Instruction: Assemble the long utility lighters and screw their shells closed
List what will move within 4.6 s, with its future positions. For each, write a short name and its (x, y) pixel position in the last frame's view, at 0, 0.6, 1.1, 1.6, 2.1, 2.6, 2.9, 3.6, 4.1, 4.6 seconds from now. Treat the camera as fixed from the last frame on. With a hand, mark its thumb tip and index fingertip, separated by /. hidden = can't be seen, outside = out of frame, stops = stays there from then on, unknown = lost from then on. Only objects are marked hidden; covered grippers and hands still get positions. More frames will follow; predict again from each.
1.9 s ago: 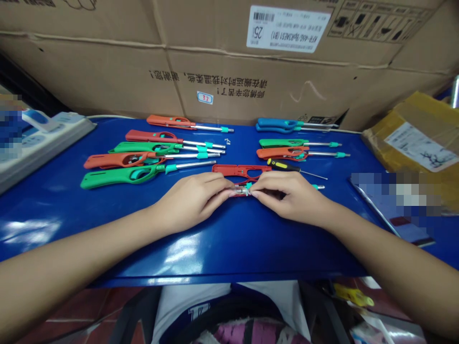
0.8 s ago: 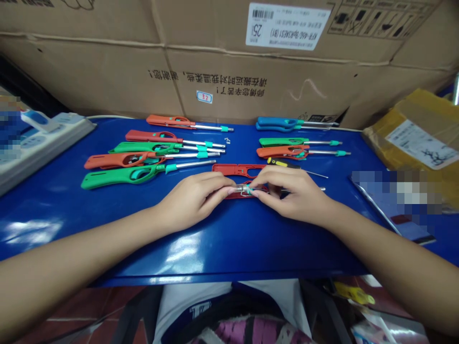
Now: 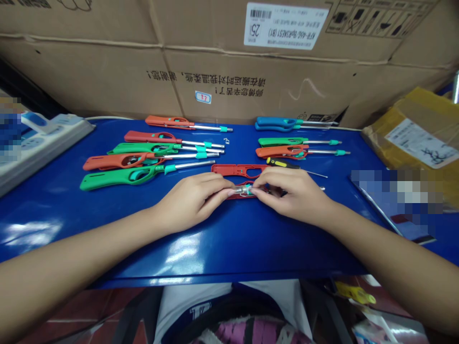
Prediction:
clear lighter fuel tank: (237, 190) (235, 189) (230, 193) (226, 193) (227, 193) (231, 192) stops
left hand: (232, 193)/(237, 192) (231, 194)/(234, 190) (228, 197)/(229, 193) (230, 195)/(233, 191) (230, 194)/(234, 191) (221, 187)/(230, 184) (230, 197)/(243, 193) (226, 196)/(239, 191) (222, 198)/(246, 193) (225, 193)/(240, 190)
right hand: (257, 191)/(254, 192) (254, 191)/(250, 191) (253, 196)/(241, 185) (253, 207)/(235, 196) (254, 206)/(237, 192) (271, 183)/(265, 181) (270, 188)/(269, 190) (271, 199)/(269, 199) (269, 192)/(270, 197) (267, 191)/(269, 192)

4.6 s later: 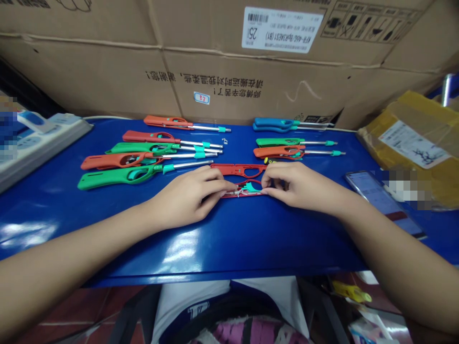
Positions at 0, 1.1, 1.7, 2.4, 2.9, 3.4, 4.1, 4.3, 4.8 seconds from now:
red lighter shell half: (239, 170) (239, 170) (235, 171) (239, 180) (237, 189) stops
left hand: (223, 193)/(238, 190) (214, 192)/(216, 191) (210, 171)/(219, 168) (223, 189)/(226, 171) (223, 198)/(223, 187) (225, 198)/(226, 187) stops
right hand: (264, 190)/(266, 192) (269, 184)/(273, 188) (265, 175)/(254, 175) (258, 174)/(259, 174) (255, 194)/(252, 183) (254, 195)/(248, 183) (253, 196)/(248, 183) (253, 196)/(250, 183) (254, 197)/(252, 184)

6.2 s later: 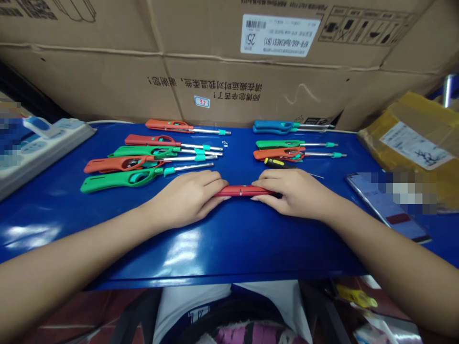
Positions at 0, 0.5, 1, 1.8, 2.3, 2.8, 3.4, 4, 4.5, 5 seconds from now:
red utility lighter body with metal barrel: (242, 193) (243, 190) (242, 183) (241, 191) (242, 195) (240, 183) (237, 186) (230, 174) (230, 173) (234, 183)
red lighter shell half: (241, 189) (241, 188) (240, 185) (238, 192) (239, 196) (237, 185) (233, 187) (224, 175) (223, 174) (228, 184)
left hand: (229, 196)/(228, 190) (227, 196)/(222, 194) (227, 188)/(230, 179) (233, 203)/(240, 191) (232, 207)/(240, 195) (217, 185)/(223, 182) (222, 193)/(230, 182) (217, 184)/(221, 176) (218, 182)/(219, 178) (228, 187)/(224, 194)
right hand: (256, 197)/(253, 191) (259, 195)/(255, 188) (263, 187)/(260, 186) (258, 196)/(244, 188) (253, 202)/(243, 194) (264, 191)/(263, 191) (261, 193)/(259, 191) (287, 175)/(286, 172) (283, 172)/(279, 174) (262, 187)/(256, 182)

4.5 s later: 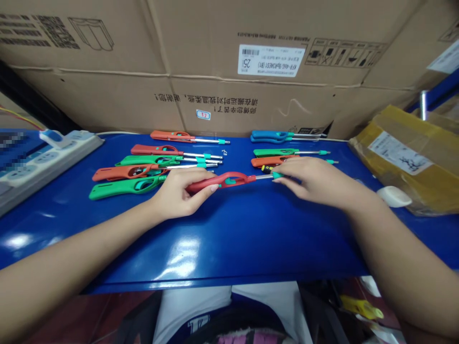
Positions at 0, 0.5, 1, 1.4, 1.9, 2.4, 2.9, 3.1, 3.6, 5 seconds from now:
red utility lighter body with metal barrel: (229, 180) (233, 188) (233, 195) (233, 197) (233, 196) (236, 185) (240, 194) (244, 197) (248, 199) (257, 205)
red lighter shell half: (223, 181) (227, 190) (227, 196) (228, 199) (226, 197) hidden hidden hidden hidden hidden
black and yellow screwdriver: (269, 168) (269, 168) (269, 168) (269, 168) (269, 168) (269, 168) (269, 168) (277, 170) (277, 165) (258, 146)
left hand: (218, 188)/(220, 184) (228, 193)/(224, 200) (225, 203)/(228, 201) (224, 207)/(229, 200) (224, 203)/(229, 199) (220, 195)/(225, 181) (218, 198)/(227, 186) (220, 202)/(229, 187) (224, 207)/(229, 194) (233, 216)/(237, 199)
right hand: (279, 178)/(275, 180) (259, 192)/(254, 188) (265, 195)/(256, 197) (262, 196)/(258, 200) (260, 196)/(252, 193) (260, 188)/(258, 185) (276, 187)/(269, 185) (277, 171)/(278, 165) (272, 171)/(274, 162) (257, 146)/(258, 143)

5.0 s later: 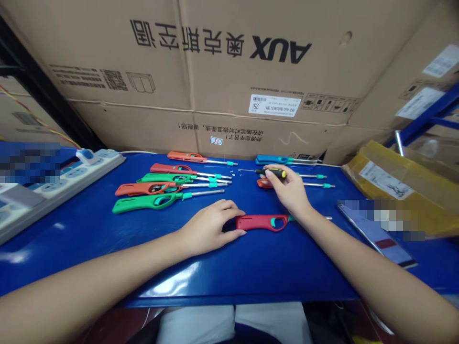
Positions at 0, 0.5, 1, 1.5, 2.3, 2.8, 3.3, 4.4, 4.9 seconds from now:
black and yellow screwdriver: (270, 172) (284, 176) (276, 191) (277, 191) (288, 191) (285, 195) (284, 196) (292, 180) (278, 198)
tiny silver screw: hidden (243, 187) (238, 207) (237, 206) (243, 214) (244, 214) (243, 214) (247, 203) (249, 224)
left hand: (245, 233)/(248, 217) (248, 222)/(245, 209) (244, 214)/(244, 214) (246, 211)/(248, 215) (242, 215)/(244, 216) (242, 218)/(246, 219) (242, 217)/(245, 218) (249, 236)/(249, 206) (252, 241)/(255, 221)
right hand: (266, 170)/(266, 167) (292, 166)/(292, 170) (283, 180)/(284, 184) (284, 180)/(285, 185) (297, 169)/(299, 180) (294, 173)/(294, 185) (292, 176)/(293, 187) (300, 165)/(298, 159) (284, 187)/(283, 177)

